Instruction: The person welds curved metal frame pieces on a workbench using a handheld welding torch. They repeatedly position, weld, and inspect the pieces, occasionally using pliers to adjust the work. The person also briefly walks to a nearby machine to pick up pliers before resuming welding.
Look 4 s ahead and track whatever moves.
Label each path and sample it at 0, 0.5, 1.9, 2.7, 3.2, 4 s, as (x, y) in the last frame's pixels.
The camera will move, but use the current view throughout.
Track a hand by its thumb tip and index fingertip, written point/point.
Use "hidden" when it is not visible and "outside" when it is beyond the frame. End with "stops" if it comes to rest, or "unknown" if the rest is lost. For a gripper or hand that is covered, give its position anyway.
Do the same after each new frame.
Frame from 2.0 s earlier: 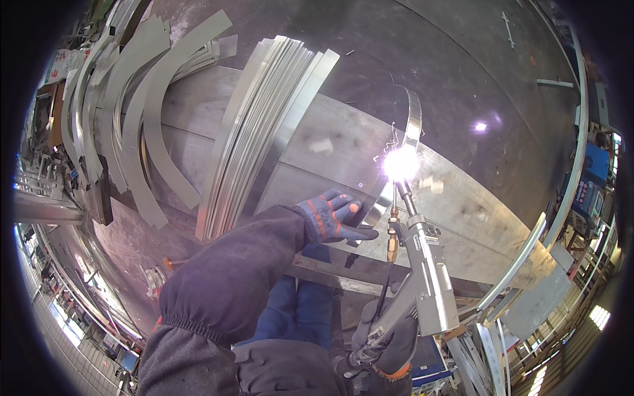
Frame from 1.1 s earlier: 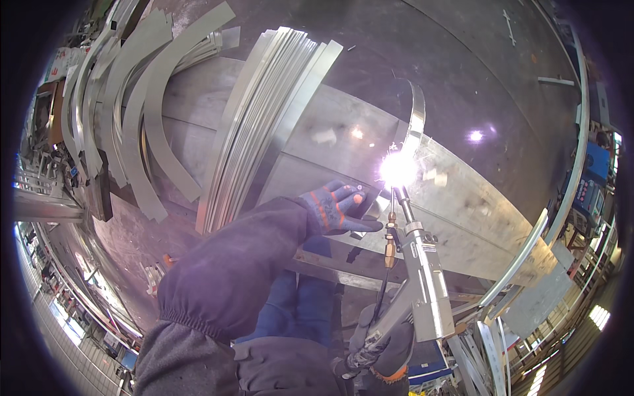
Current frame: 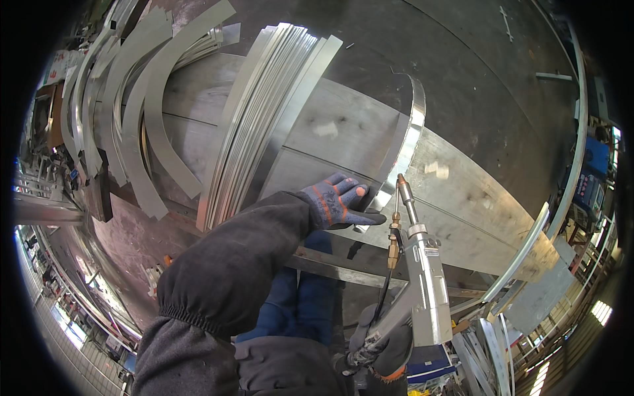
handheld welding torch: (422, 273) (417, 269) (428, 271) (426, 271) (420, 277) (435, 305)
right hand: (410, 323)/(368, 314) (402, 322)/(361, 313) (410, 322)/(371, 313) (405, 322)/(376, 312) (403, 326)/(366, 317) (416, 349)/(404, 323)

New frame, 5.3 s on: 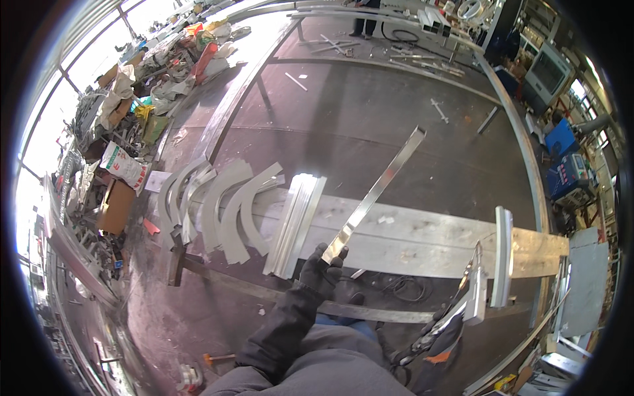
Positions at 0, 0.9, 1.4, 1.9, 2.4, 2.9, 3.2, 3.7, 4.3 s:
handheld welding torch: (475, 287) (455, 298) (452, 296) (466, 291) (472, 307) (468, 278) (445, 276) (439, 264) (420, 225)
curved metal frame piece: (377, 190) (350, 184) (358, 218) (360, 228) (347, 225) (383, 231) (367, 227) (354, 222) (324, 246)
left hand: (319, 246)/(330, 243) (277, 264)/(299, 265) (319, 254)/(324, 255) (326, 236)/(318, 228) (390, 255)/(370, 256) (378, 276)/(380, 262) (371, 271)/(366, 258) (357, 266)/(353, 256) (328, 297)/(327, 285)
right hand: (458, 314)/(443, 312) (435, 324)/(421, 323) (432, 321)/(423, 317) (451, 315)/(437, 318) (454, 334)/(454, 330) (459, 303)/(450, 298) (436, 304)/(429, 297) (432, 290)/(422, 288) (410, 236)/(408, 238)

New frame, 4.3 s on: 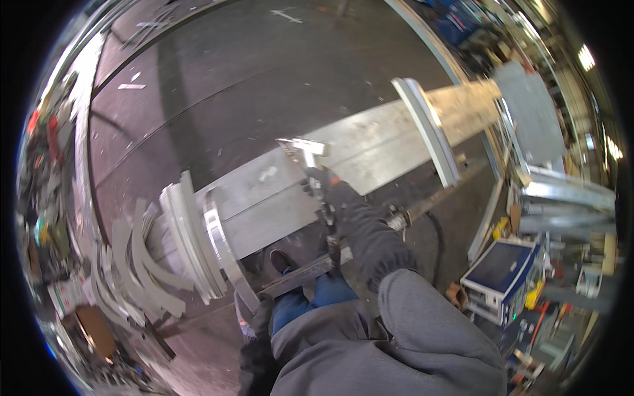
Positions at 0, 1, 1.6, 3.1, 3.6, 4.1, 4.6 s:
left hand: (265, 298)/(255, 285) (281, 229)/(277, 216) (348, 287)/(353, 280) (488, 307)/(485, 304) (499, 307)/(501, 300) (504, 305)/(502, 303) (495, 312)/(491, 312)
right hand: (307, 171)/(307, 170) (321, 363)/(317, 362) (362, 363)/(356, 360) (500, 305)/(500, 304) (497, 319)/(502, 318) (517, 328)/(519, 323) (527, 355)/(528, 357)

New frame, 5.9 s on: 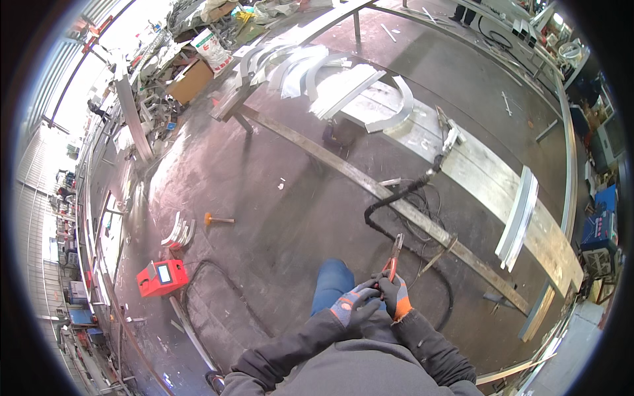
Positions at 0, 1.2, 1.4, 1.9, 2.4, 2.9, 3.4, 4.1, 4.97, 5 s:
handheld welding torch: (450, 137) (450, 137) (450, 137) (450, 137) (450, 137) (454, 134) (408, 71) (396, 70) (386, 54) (386, 54)
curved metal frame piece: (403, 112) (397, 73) (395, 62) (397, 90) (391, 99) (402, 109) (400, 111) (400, 110) (406, 116) (406, 116)
red-handled pliers: (393, 260) (377, 160) (379, 138) (379, 142) (364, 145) (366, 158) (372, 158) (370, 152) (372, 158) (372, 158)
left hand: (374, 302)/(377, 292) (390, 121)/(390, 123) (390, 106)/(391, 112) (381, 125)/(384, 133) (367, 147)/(365, 151) (367, 160)/(364, 160) (372, 159)/(369, 160) stops
right hand: (381, 279)/(377, 278) (365, 162)/(369, 161) (367, 141)/(370, 139) (368, 144)/(369, 147) (402, 162)/(412, 160) (446, 168)/(453, 174) (409, 113)/(410, 124) (392, 108)/(391, 126) (400, 88)/(381, 101) (400, 88)/(381, 101)

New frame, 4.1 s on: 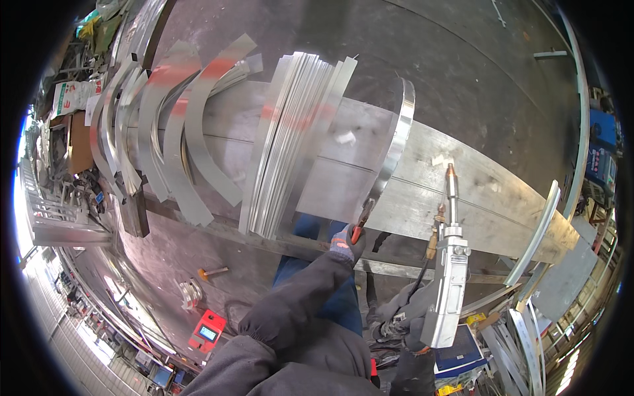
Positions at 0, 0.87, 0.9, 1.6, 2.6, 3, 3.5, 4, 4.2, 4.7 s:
handheld welding torch: (450, 269) (425, 185) (425, 185) (420, 189) (415, 208) (409, 210) (411, 222) (410, 231) (406, 234) (404, 243)
curved metal frame piece: (398, 137) (407, 135) (407, 135) (409, 132) (410, 130) (410, 130) (410, 128) stops
red-handled pliers: (362, 221) (367, 232) (367, 232) (368, 232) (368, 231) (368, 230) stops
right hand: (420, 315)/(412, 293) (442, 260)/(394, 266) (441, 260)/(395, 266) (434, 260)/(391, 269) (426, 275)/(386, 277) (423, 279)/(386, 280) (419, 289)/(382, 288) (416, 287)/(377, 293) (414, 288)/(377, 293) (412, 292)/(376, 297)

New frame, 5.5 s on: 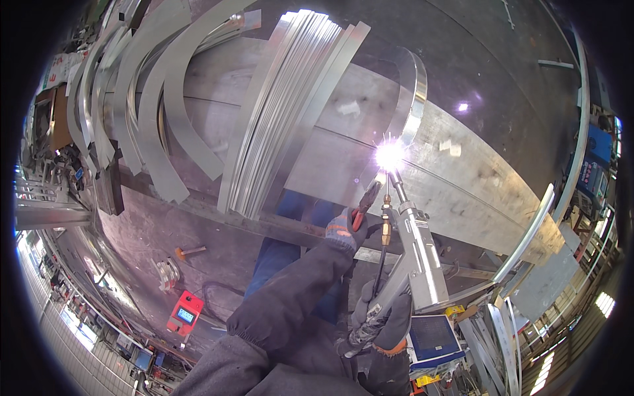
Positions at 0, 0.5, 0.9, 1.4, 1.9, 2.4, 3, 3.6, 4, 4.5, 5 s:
handheld welding torch: (418, 249) (413, 252) (409, 254) (405, 259) (408, 268) (403, 261) (399, 262) (395, 267) (391, 270) (431, 254) (447, 214)
curved metal frame piece: (413, 101) (415, 101) (414, 100) (415, 100) (415, 103) (415, 103) (416, 103) (415, 103) (415, 104) (394, 113) (396, 112)
right hand: (410, 299)/(367, 294) (403, 300)/(364, 297) (398, 301)/(361, 298) (395, 304)/(360, 300) (391, 316)/(376, 282) (391, 309)/(363, 291) (385, 306)/(356, 302) (382, 310)/(355, 303) (378, 309)/(350, 306) (419, 304)/(378, 293) (441, 265)/(397, 253)

